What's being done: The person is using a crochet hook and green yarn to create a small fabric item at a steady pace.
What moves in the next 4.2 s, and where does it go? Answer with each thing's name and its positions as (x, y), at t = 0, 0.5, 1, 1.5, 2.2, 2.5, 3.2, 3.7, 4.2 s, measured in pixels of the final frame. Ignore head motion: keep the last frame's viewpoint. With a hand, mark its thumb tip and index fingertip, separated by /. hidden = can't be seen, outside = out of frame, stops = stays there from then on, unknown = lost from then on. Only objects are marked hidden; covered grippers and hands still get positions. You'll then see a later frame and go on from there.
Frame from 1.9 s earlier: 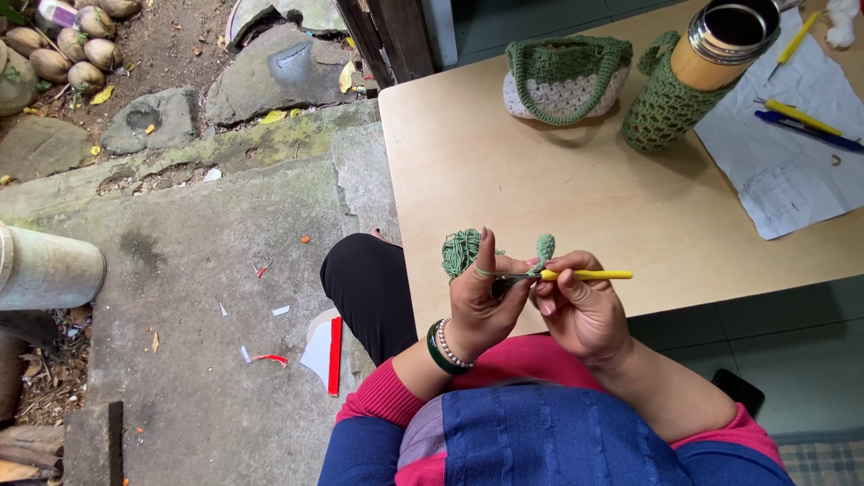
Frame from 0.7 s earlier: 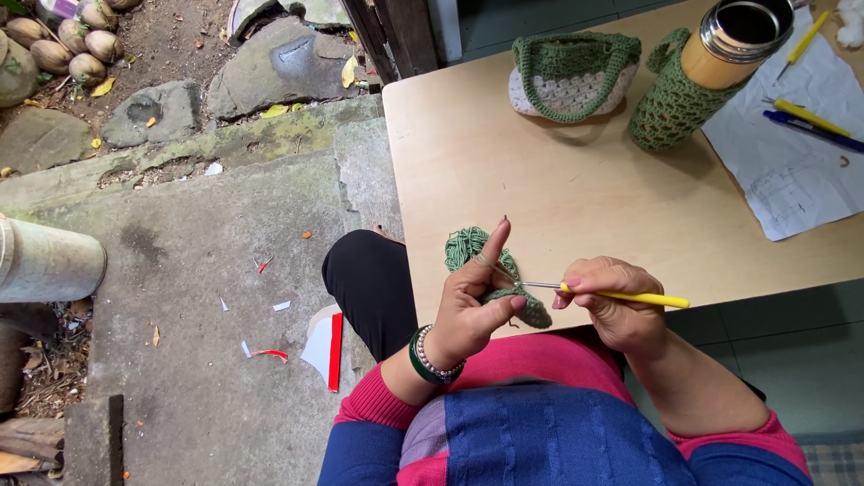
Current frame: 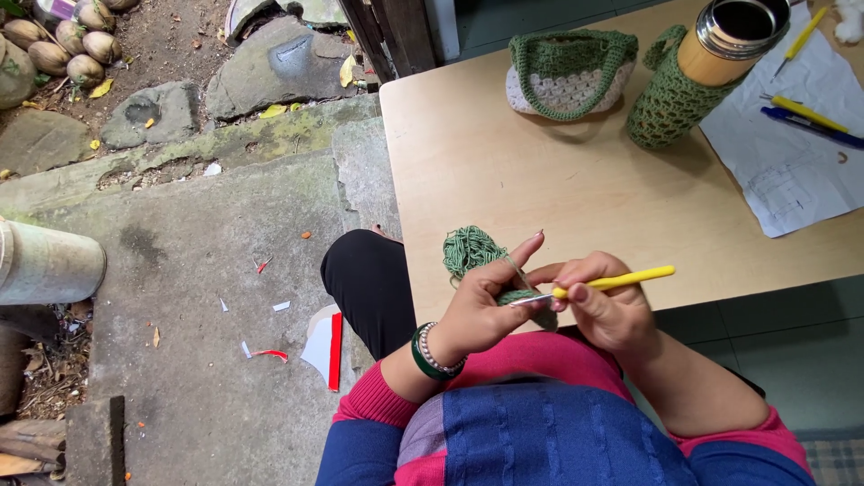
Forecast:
yellow-handled crochet hook: (594, 285) (595, 254) (622, 274) (615, 280) (567, 335) (597, 331) (585, 267) (554, 266) (580, 274)
small green crochet strip: (531, 305) (537, 296) (534, 304) (536, 300) (525, 298) (525, 304) (537, 292) (527, 256) (526, 257)
left hand: (531, 305)/(529, 238) (518, 279)/(523, 232) (516, 287)/(521, 239) (518, 285)/(525, 239) (518, 286)/(523, 236) (517, 287)/(527, 234) (530, 281)/(511, 220) (526, 267)/(512, 248) (523, 264)/(484, 233)
right hand: (573, 290)/(558, 287) (580, 250)/(580, 251) (582, 268)/(581, 269) (579, 270)/(579, 269) (533, 313)/(535, 311) (557, 325)/(553, 316) (564, 260)/(562, 261) (552, 256)/(544, 257) (561, 265)/(556, 263)

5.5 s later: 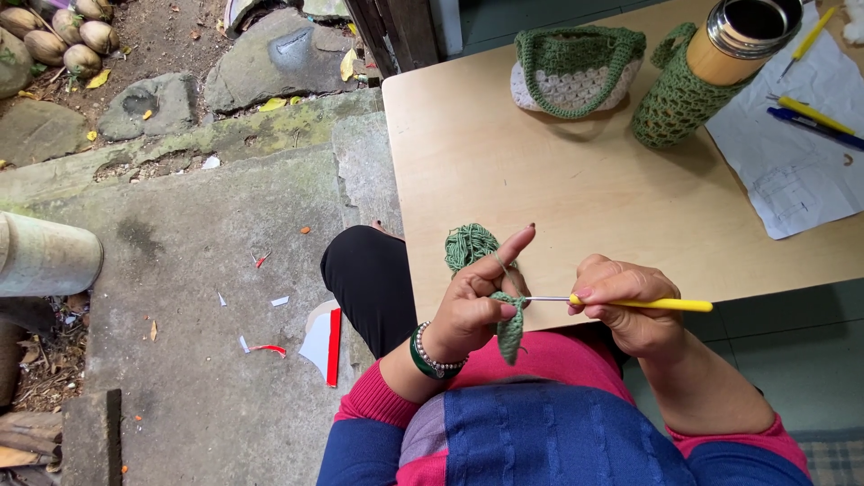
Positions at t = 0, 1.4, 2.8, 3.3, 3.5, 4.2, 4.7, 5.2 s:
yellow-handled crochet hook: (617, 302) (620, 277) (585, 302) (581, 318) (608, 316) (578, 264) (561, 268) (605, 292)
small green crochet strip: (510, 323) (536, 297) (522, 279) (531, 292) (540, 299) (523, 278) (529, 257) (519, 300)
left hand: (514, 310)/(525, 233) (518, 282)/(524, 234) (535, 279)/(490, 224) (528, 294)/(526, 232) (524, 294)/(521, 233) (535, 280)/(505, 211) (531, 269)/(473, 233) (522, 295)/(486, 212)
right hand: (587, 313)/(581, 304) (583, 269)/(586, 267) (548, 285)/(552, 277) (542, 315)/(540, 307) (568, 313)/(560, 306) (560, 259)/(559, 262) (562, 265)/(552, 258) (575, 300)/(570, 288)

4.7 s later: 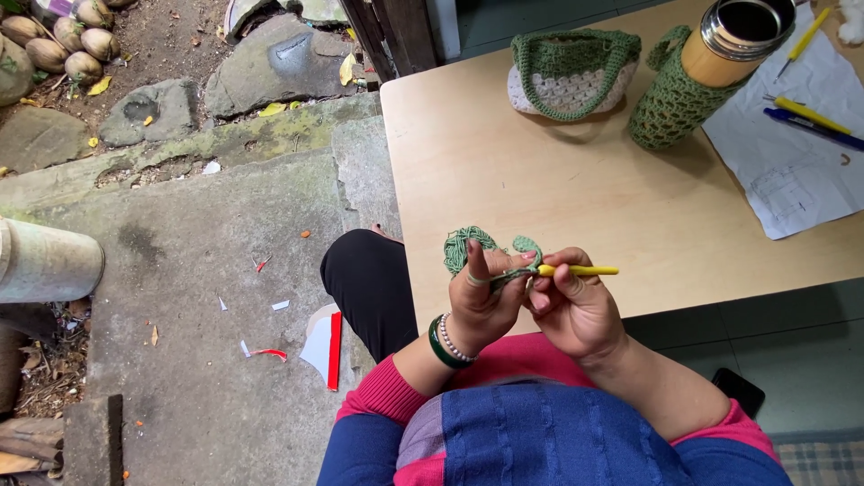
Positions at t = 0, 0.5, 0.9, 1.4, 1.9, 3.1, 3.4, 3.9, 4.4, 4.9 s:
yellow-handled crochet hook: (562, 270) (605, 294) (615, 301) (593, 280) (605, 256) (568, 332) (597, 331) (612, 276) (577, 269) (578, 277)
small green crochet strip: (529, 259) (520, 302) (516, 321) (538, 301) (539, 308) (527, 298) (527, 311) (547, 298) (535, 292) (521, 282)
left hand: (531, 271)/(473, 236) (522, 297)/(486, 215) (521, 319)/(527, 233) (542, 299)/(522, 230) (517, 283)/(512, 231) (518, 280)/(518, 230) (517, 285)/(527, 238) (526, 283)/(524, 221) (529, 278)/(493, 213) (521, 285)/(460, 221)
right hand: (562, 266)/(552, 260) (575, 302)/(570, 290) (590, 311)/(582, 303) (565, 277)/(563, 276) (586, 252)/(584, 255) (536, 312)/(539, 308) (555, 324)/(554, 318) (588, 273)/(581, 273) (561, 261)/(561, 264) (571, 282)/(562, 271)

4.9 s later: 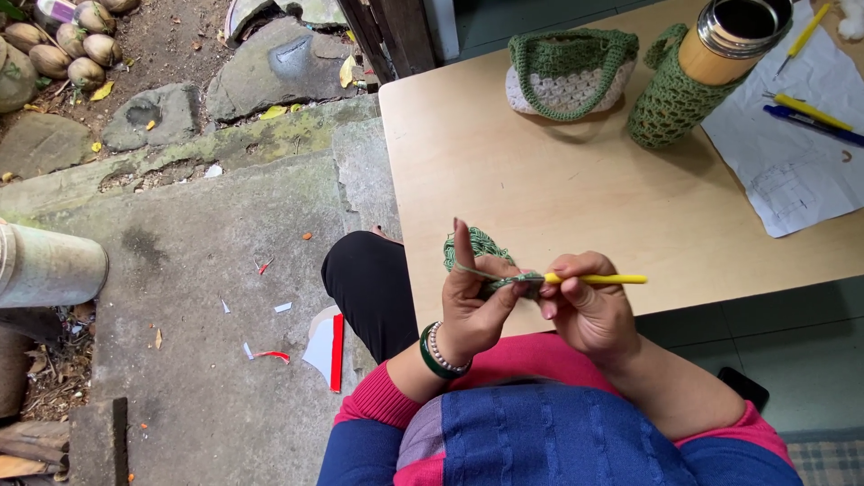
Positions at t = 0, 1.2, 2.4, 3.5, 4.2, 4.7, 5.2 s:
yellow-handled crochet hook: (578, 278) (593, 283) (614, 284) (620, 324) (579, 274) (569, 285) (606, 299)
small green crochet strip: (520, 283) (537, 302) (536, 311) (528, 313) (522, 279) (536, 266) (511, 315)
left hand: (521, 287)/(458, 223) (541, 301)/(528, 234) (517, 294)/(517, 249) (514, 288)/(520, 230) (529, 281)/(490, 212) (510, 282)/(461, 231) (509, 300)/(493, 229)
right hand: (570, 283)/(562, 271) (563, 281)/(559, 283) (578, 277)/(579, 278) (581, 326)/(573, 311) (572, 267)/(557, 266) (569, 290)/(553, 274) (591, 310)/(575, 298)

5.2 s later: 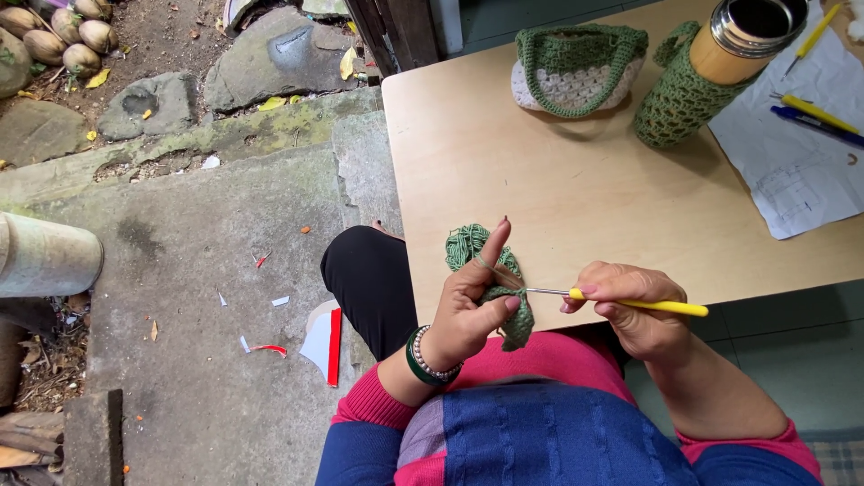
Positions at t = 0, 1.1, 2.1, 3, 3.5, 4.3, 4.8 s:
yellow-handled crochet hook: (616, 300) (617, 271) (614, 286) (601, 325) (602, 266) (564, 277) (603, 297)
small green crochet strip: (517, 315) (531, 306) (536, 299) (520, 306) (545, 286) (536, 267) (513, 314)
left hand: (515, 299)/(500, 227) (512, 281)/(506, 234) (520, 283)/(515, 236) (506, 284)/(522, 228) (528, 282)/(521, 219) (529, 278)/(488, 224) (512, 300)/(501, 223)
right hand: (599, 311)/(584, 298) (597, 261)/(590, 267) (582, 270)/(579, 274) (566, 326)/(558, 317) (592, 260)/(581, 262) (567, 275)/(554, 266) (585, 305)/(572, 293)

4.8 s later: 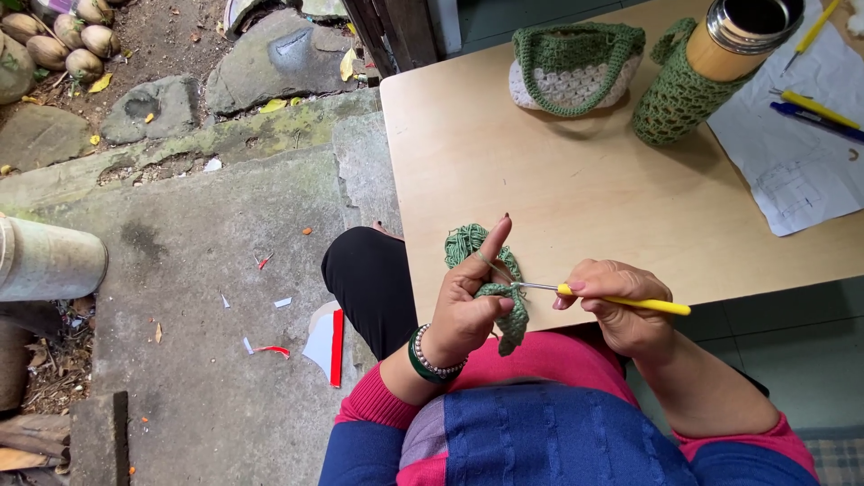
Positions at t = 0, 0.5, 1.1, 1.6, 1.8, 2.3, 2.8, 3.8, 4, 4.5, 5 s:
yellow-handled crochet hook: (603, 297) (600, 286) (580, 258) (587, 281) (591, 268) (594, 261) (595, 246) (620, 265) (620, 272) (612, 277) (559, 313)
small green crochet strip: (513, 315) (531, 305) (529, 282) (527, 266) (541, 271) (543, 268) (545, 281) (541, 305) (541, 306) (538, 297) (527, 284)
left hand: (512, 300)/(501, 223) (538, 307)/(535, 236) (524, 273)/(506, 230) (532, 266)/(494, 211) (526, 256)/(498, 211) (533, 261)/(510, 213) (520, 251)/(486, 200) (517, 275)/(512, 227) (520, 277)/(516, 230) (524, 277)/(522, 235) (531, 281)/(512, 220)
right hand: (585, 305)/(572, 293) (591, 284)/(574, 285) (574, 248)/(567, 251) (560, 264)/(556, 261) (563, 251)/(559, 247) (570, 245)/(564, 245) (581, 231)/(576, 232) (599, 256)/(593, 258) (593, 263)/(590, 265) (585, 267)/(583, 268) (538, 302)/(538, 289)

